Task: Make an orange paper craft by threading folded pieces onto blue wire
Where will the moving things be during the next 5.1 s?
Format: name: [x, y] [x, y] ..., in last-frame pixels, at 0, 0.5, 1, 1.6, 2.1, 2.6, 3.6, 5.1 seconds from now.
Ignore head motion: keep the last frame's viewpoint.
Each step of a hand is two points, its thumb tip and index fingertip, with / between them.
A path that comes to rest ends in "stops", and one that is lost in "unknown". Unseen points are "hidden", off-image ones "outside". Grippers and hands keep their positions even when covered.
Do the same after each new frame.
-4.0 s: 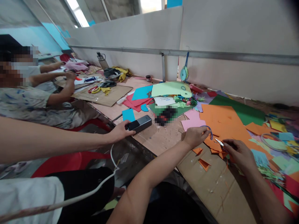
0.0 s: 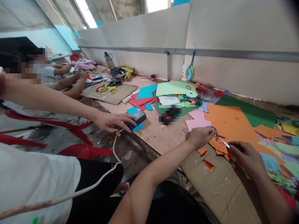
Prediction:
small metal thread snips: hidden [226, 145] [226, 145] [227, 145] [227, 145] [227, 145] [226, 145] [248, 139]
left hand: [216, 132]/[212, 135] [216, 132]/[212, 135] [215, 132]/[212, 135] [216, 132]/[212, 135] [215, 132]/[212, 135] [215, 132]/[211, 135] [215, 132]/[211, 136] [222, 140]/[220, 138]

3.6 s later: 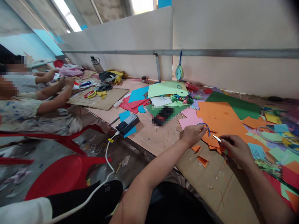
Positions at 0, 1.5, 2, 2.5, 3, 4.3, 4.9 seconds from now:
blue wire loop with orange paper pieces: [207, 129] [209, 129] [214, 125] [212, 125] [204, 120] [213, 127] [211, 124]
small metal thread snips: [218, 139] [236, 132] [242, 134] [242, 135] [239, 135] [231, 136] [237, 137]
left hand: [207, 129]/[203, 132] [214, 135]/[212, 133] [216, 128]/[209, 115] [223, 134]/[214, 130] [214, 127]/[208, 125] [222, 133]/[222, 134] [219, 129]/[214, 131]
right hand: [221, 139]/[220, 138] [233, 134]/[233, 134] [230, 134]/[233, 139] [231, 135]/[232, 138] [230, 135]/[230, 136] [228, 136]/[229, 134] [236, 135]/[237, 135]

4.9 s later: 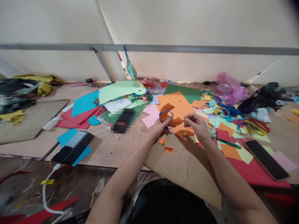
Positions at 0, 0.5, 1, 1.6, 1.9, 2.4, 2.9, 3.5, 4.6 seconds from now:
left hand: [173, 118]/[172, 120] [176, 124]/[173, 120] stops
right hand: [185, 119]/[186, 119] [182, 120]/[183, 121] [184, 121]/[182, 120] [184, 121]/[180, 121] stops

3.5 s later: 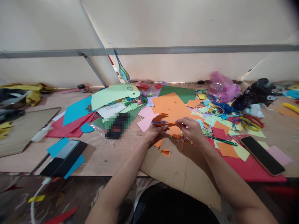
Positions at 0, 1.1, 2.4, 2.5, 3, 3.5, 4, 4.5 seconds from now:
blue wire loop with orange paper pieces: [160, 121] [161, 120] [161, 120] [161, 119] [160, 118] [161, 117] [160, 115] [158, 112]
left hand: [169, 125]/[167, 124] [170, 126]/[167, 124] [171, 127]/[168, 125] [171, 126]/[168, 124] [171, 125]/[168, 125] [171, 123]/[170, 124] [171, 122]/[168, 124] [169, 119]/[166, 118]
right hand: [178, 123]/[175, 124] [177, 123]/[173, 123] [176, 125]/[175, 126] [176, 124]/[175, 125] [174, 124]/[176, 127] [174, 124]/[175, 126] [175, 124]/[176, 127] [183, 124]/[181, 123]

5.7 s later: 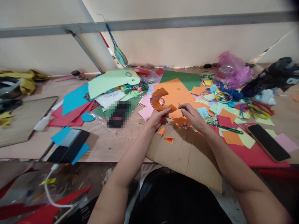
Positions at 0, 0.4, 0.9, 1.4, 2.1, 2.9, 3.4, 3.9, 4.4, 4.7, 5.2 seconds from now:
right hand: [181, 109]/[178, 108] [180, 111]/[178, 109] [179, 111]/[177, 111] [179, 112]/[177, 111] [178, 112]/[177, 111] [178, 112]/[175, 112] [178, 112]/[175, 112] [178, 112]/[175, 112] [178, 111]/[178, 109] [178, 112]/[180, 114] [181, 113]/[181, 110]

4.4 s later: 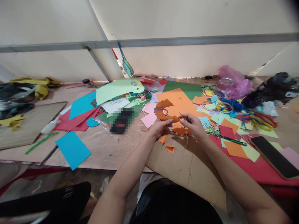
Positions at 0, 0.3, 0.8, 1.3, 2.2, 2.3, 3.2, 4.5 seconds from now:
small metal thread snips: [183, 117] [183, 118] [183, 121] [186, 125] stops
folded orange paper piece: [162, 139] [162, 139] [162, 139] [166, 136] [182, 116] [181, 116] [180, 120] [183, 117]
left hand: [174, 119]/[171, 118] [175, 120]/[172, 119] [169, 114]/[167, 114] [170, 115]/[168, 116] [174, 121]/[176, 118] [175, 121]/[177, 117] [175, 122]/[175, 119] [174, 120]/[174, 118]
right hand: [180, 120]/[179, 118] [179, 121]/[182, 123] [183, 122]/[183, 119] [168, 135]/[168, 136] [185, 118]/[184, 118] [184, 119]/[182, 119] [183, 118]/[186, 119] [185, 119]/[187, 115]

